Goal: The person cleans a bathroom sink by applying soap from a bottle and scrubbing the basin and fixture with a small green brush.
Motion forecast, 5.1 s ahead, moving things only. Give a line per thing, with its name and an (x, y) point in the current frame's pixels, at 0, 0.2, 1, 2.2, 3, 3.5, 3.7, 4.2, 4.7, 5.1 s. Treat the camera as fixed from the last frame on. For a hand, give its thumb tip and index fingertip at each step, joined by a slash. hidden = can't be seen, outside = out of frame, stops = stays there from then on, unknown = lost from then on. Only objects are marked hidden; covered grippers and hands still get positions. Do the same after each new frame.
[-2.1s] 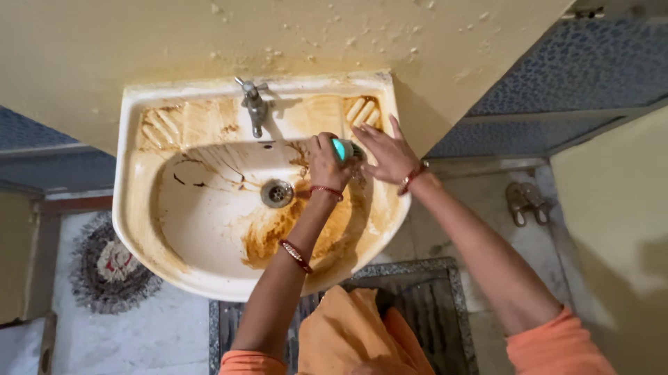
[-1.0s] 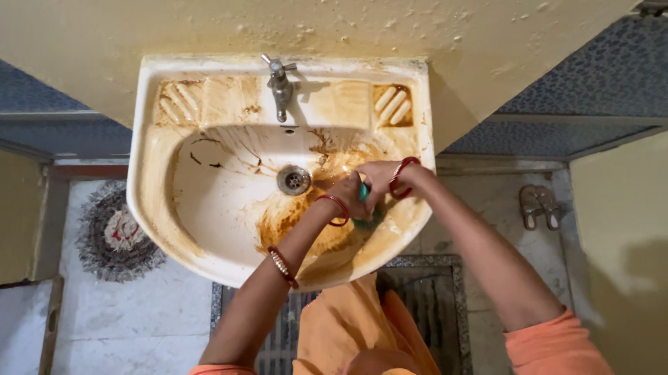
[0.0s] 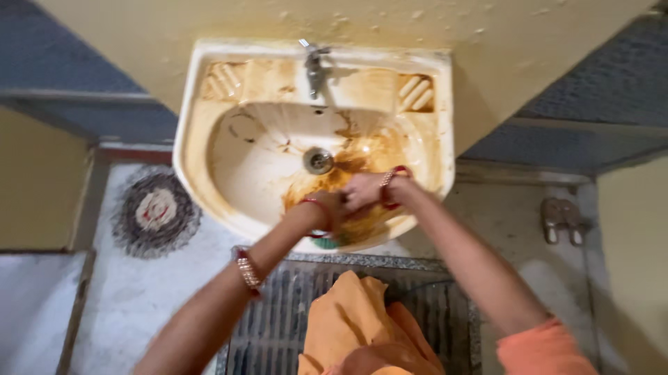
small green scrub brush: (330, 231) (285, 219) (273, 204) hidden hidden (298, 209) (293, 185) (298, 190) (296, 211) (296, 215)
left hand: (337, 236)/(349, 203) (295, 232)/(291, 189) (277, 209)/(272, 174) (344, 190)/(337, 172) (327, 184)/(324, 168) (304, 205)/(297, 177) (293, 186)/(283, 162) (305, 185)/(289, 168) (301, 200)/(282, 184) (299, 201)/(280, 184)
right hand: (343, 208)/(346, 207) (297, 202)/(302, 203) (284, 206)/(268, 188) (331, 170)/(336, 171) (329, 180)/(325, 170) (307, 197)/(303, 183) (294, 187)/(280, 170) (309, 187)/(315, 177) (304, 196)/(308, 190) (304, 194)/(308, 191)

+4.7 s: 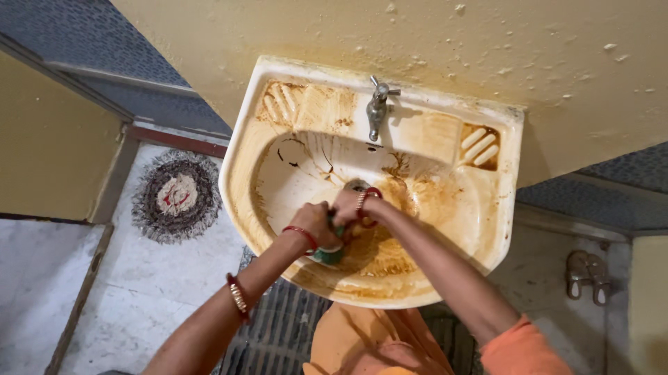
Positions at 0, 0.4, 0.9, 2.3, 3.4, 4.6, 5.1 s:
small green scrub brush: (330, 242) (330, 247) (309, 197) (332, 172) (305, 157) (295, 154) (312, 204)
left hand: (341, 235)/(323, 213) (341, 238)/(323, 215) (324, 220)/(308, 200) (326, 180)/(328, 160) (299, 162)/(294, 142) (292, 175)/(282, 161) (317, 210)/(311, 197)
right hand: (340, 225)/(343, 219) (340, 223)/(344, 220) (315, 202)/(318, 200) (333, 178)/(334, 173) (303, 163)/(305, 162) (301, 160)/(294, 155) (314, 205)/(309, 202)

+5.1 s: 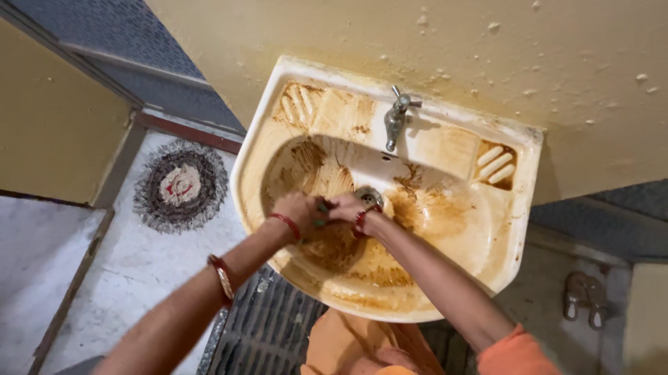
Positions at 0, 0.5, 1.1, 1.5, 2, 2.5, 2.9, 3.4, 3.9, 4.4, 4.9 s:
small green scrub brush: (320, 213) (310, 196) (317, 162) (328, 177) (352, 194) (376, 210) (400, 129) (465, 126) (484, 139) (490, 158) (483, 190)
left hand: (325, 220)/(320, 205) (309, 207)/(296, 195) (313, 181)/(309, 159) (333, 186)/(325, 165) (350, 189)/(337, 175) (388, 230)/(374, 195) (397, 144)/(400, 118) (463, 155)/(459, 121) (484, 159)/(483, 124) (490, 179)/(493, 149) (490, 198)/(488, 167)
right hand: (322, 213)/(318, 209) (308, 205)/(305, 202) (329, 175)/(316, 158) (334, 179)/(328, 170) (346, 176)/(350, 185) (375, 209)/(377, 205) (406, 135)/(405, 123) (456, 145)/(456, 131) (483, 148)/(488, 139) (490, 173)/(499, 164) (480, 195)/(490, 189)

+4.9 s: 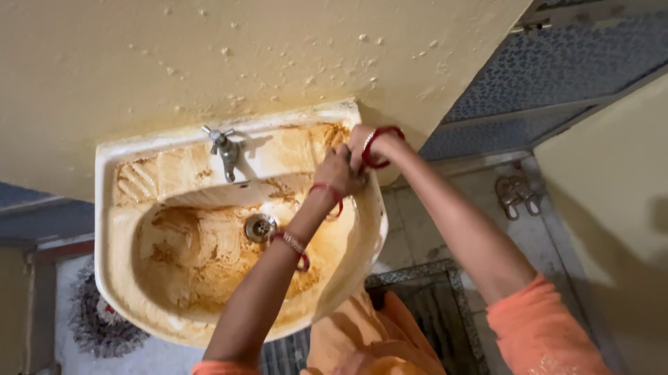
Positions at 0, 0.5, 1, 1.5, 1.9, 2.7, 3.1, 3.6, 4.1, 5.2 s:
small green scrub brush: (358, 167) (361, 212) (350, 247) (332, 278) (276, 299) (275, 207) (262, 199) (265, 183) (265, 165) (270, 121)
left hand: (365, 171)/(350, 146) (371, 217)/(349, 192) (360, 237)/(330, 226) (342, 268)/(324, 253) (292, 289)/(273, 275) (270, 205)/(266, 207) (280, 198)/(274, 197) (276, 196)/(267, 194) (266, 180)/(249, 161) (285, 124)/(256, 110)
right hand: (357, 173)/(364, 163) (356, 207)/(363, 193) (345, 237)/(350, 226) (328, 261)/(331, 254) (275, 279)/(276, 275) (277, 205)/(279, 203) (250, 225)/(263, 215) (254, 205)/(262, 198) (271, 182)/(253, 160) (275, 127)/(258, 110)

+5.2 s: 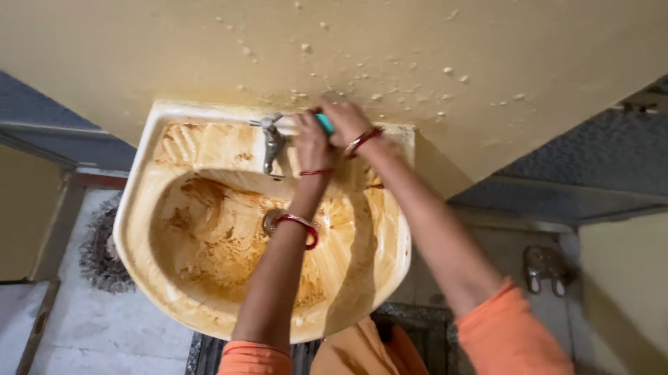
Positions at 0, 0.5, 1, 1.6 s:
small green scrub brush: (325, 123) (314, 131) (336, 156) hidden
left hand: (339, 130)/(316, 109) (319, 145)/(303, 120) (340, 165)/(323, 140) (300, 203)/(273, 198)
right hand: (327, 130)/(316, 108) (313, 141)/(310, 114) (338, 171)/(333, 138) (262, 208)/(271, 212)

